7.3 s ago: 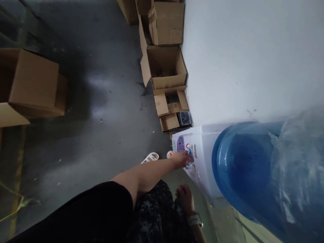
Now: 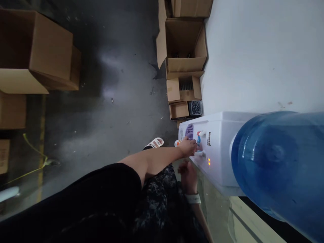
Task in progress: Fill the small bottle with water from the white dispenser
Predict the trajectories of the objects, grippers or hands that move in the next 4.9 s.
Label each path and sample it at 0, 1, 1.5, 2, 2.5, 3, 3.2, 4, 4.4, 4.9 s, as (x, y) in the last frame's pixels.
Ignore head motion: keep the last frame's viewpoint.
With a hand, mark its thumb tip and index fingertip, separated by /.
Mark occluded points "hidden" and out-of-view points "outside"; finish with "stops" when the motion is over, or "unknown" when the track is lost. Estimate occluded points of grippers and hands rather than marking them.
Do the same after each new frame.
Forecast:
right hand: (192, 159)/(187, 158) (199, 154)/(193, 156) unknown

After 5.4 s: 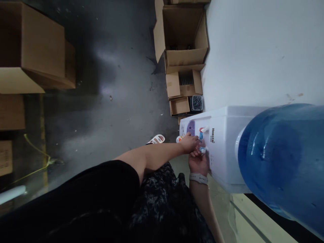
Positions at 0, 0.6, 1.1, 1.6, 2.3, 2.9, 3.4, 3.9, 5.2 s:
right hand: (205, 148)/(200, 149) (204, 150)/(198, 152) (203, 153)/(197, 156) (202, 152)/(196, 155) (195, 149)/(193, 155) stops

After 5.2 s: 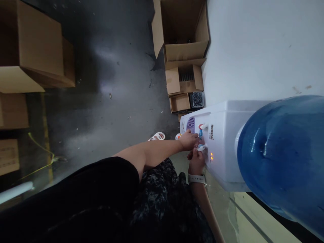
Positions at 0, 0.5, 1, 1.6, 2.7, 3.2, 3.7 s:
small clear bottle with red label: (198, 142) (198, 142) (198, 142) (198, 142) (198, 142) (193, 144) (178, 150)
left hand: (197, 145)/(195, 144) (196, 145)/(195, 144) (196, 145)/(195, 144) (196, 145)/(195, 144) (197, 146)/(195, 144) (194, 148)/(194, 144) (181, 157)/(182, 148)
right hand: (195, 146)/(191, 151) (195, 146)/(191, 150) (195, 146)/(191, 151) (195, 146)/(191, 152) (196, 147)/(194, 152) (192, 159)/(191, 159) (179, 163)/(184, 157)

